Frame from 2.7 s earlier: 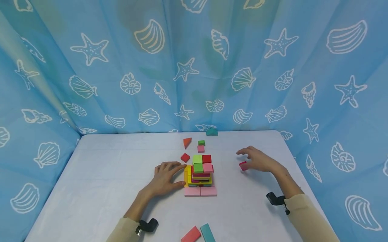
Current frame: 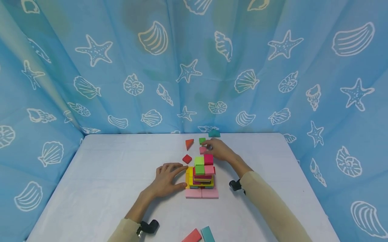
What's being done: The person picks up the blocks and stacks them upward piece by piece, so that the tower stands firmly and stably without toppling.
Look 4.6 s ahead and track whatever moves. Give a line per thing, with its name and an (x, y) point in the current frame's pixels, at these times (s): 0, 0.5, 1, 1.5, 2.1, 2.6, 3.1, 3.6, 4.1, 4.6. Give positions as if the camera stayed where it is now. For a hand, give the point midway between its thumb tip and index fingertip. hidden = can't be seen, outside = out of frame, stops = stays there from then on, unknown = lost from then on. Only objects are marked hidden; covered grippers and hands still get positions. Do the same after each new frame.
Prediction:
pink cube block: (203, 150) (206, 140) (199, 153) (200, 159) stops
green cube block: (202, 141) (202, 141) (202, 141) (202, 141) (202, 141) (202, 141) (211, 132) (218, 159) (210, 170) (210, 169)
right hand: (206, 149) (208, 142) (202, 153) (203, 160) (207, 140) (205, 140) (214, 133) (220, 158) (216, 167) (214, 169)

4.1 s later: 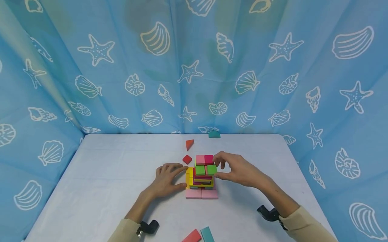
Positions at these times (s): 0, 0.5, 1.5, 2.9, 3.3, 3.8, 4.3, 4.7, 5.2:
red cube block: (187, 159) (187, 159) (187, 159) (185, 156) (190, 166) (197, 169) stops
left hand: (191, 174) (191, 174) (190, 174) (189, 155) (193, 166) (200, 170) (203, 170) (196, 178) (197, 219)
right hand: (216, 168) (215, 170) (217, 170) (216, 180) (216, 180) unknown

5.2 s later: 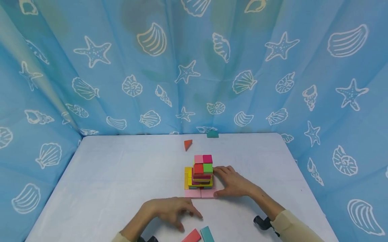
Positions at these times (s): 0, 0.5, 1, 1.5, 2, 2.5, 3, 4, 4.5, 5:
red rectangular block: (192, 237) (191, 238) (189, 240) (193, 233) (197, 164) (203, 157) stops
teal rectangular block: (207, 235) (207, 235) (207, 235) (207, 235) (207, 235) (207, 235) (207, 235) (207, 235) (208, 237) (216, 213)
left hand: (197, 219) (195, 230) (197, 233) (197, 225) (198, 164) (203, 156) (203, 155) (214, 232) (213, 237) (220, 212)

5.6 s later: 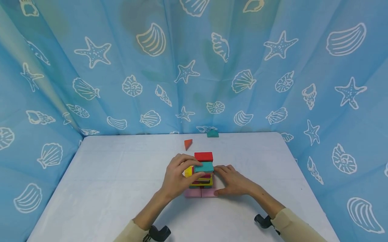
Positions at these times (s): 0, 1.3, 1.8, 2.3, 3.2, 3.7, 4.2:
orange triangular block: (188, 144) (188, 144) (188, 142) (187, 146) (203, 154) stops
left hand: (206, 168) (193, 147) (190, 141) (191, 144) (208, 153) stops

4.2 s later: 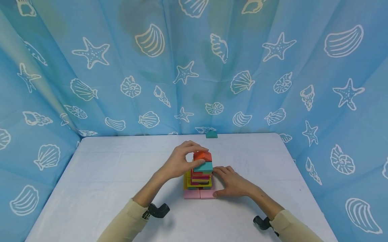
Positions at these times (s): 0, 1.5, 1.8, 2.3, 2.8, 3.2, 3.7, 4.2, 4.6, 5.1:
teal triangular block: (212, 135) (212, 135) (212, 135) (211, 133) (212, 136) (208, 131) (208, 164) (206, 165) (204, 164) hidden
left hand: (208, 155) (191, 178) stops
right hand: (214, 180) (214, 180) (217, 165) (216, 133) (215, 135) (213, 133) (212, 163) stops

